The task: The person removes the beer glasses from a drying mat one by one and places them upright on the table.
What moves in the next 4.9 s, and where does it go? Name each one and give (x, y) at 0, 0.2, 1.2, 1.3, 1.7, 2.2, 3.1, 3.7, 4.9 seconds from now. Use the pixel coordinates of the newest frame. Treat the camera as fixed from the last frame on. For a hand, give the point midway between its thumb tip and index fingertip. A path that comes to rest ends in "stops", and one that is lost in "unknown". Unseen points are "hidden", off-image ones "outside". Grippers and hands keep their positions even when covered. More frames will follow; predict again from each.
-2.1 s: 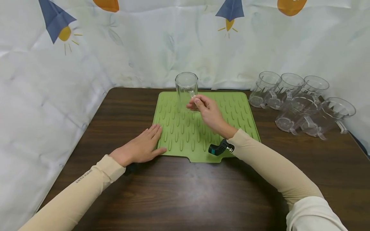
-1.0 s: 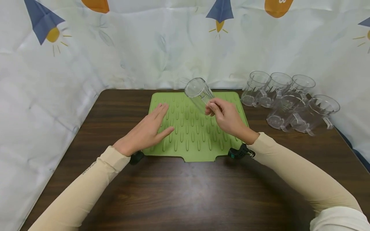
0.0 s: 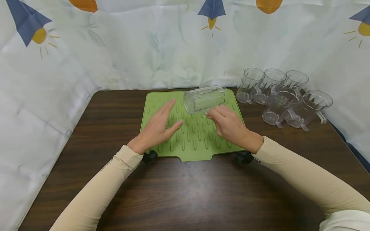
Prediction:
clear beer glass with handle: (205, 99) (207, 100) (208, 105) (208, 106) (210, 107) (211, 107) (208, 103) (206, 102) (209, 104)
left hand: (173, 109) (176, 108) (189, 109) (190, 109) (193, 110) (194, 111) (189, 109) (188, 107) (192, 109)
right hand: (203, 117) (204, 118) (205, 123) (205, 124) (205, 125) (205, 126) (221, 109) (229, 110) (223, 115)

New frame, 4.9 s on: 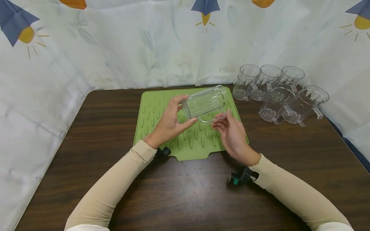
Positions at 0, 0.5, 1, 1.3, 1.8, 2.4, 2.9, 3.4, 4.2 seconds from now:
clear beer glass with handle: (204, 103) (205, 102) (207, 100) (209, 99) (213, 97) (220, 91) (227, 90) (238, 92) (248, 94)
left hand: (187, 108) (188, 107) (189, 108) (188, 107) (178, 105) (169, 108) (159, 113) (149, 118) (141, 123)
right hand: (219, 113) (220, 112) (224, 110) (226, 108) (231, 105) (237, 101) (243, 101) (253, 102) (261, 106)

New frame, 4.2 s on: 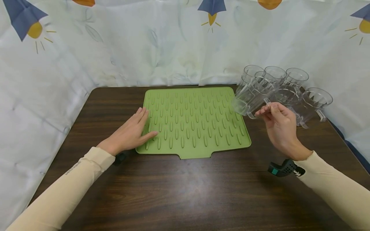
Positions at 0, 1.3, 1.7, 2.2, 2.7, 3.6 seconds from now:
clear beer glass with handle: (253, 94) (260, 102) (260, 104) (259, 105) stops
right hand: (266, 107) (269, 114) (269, 115) (266, 115) (264, 115) (271, 112)

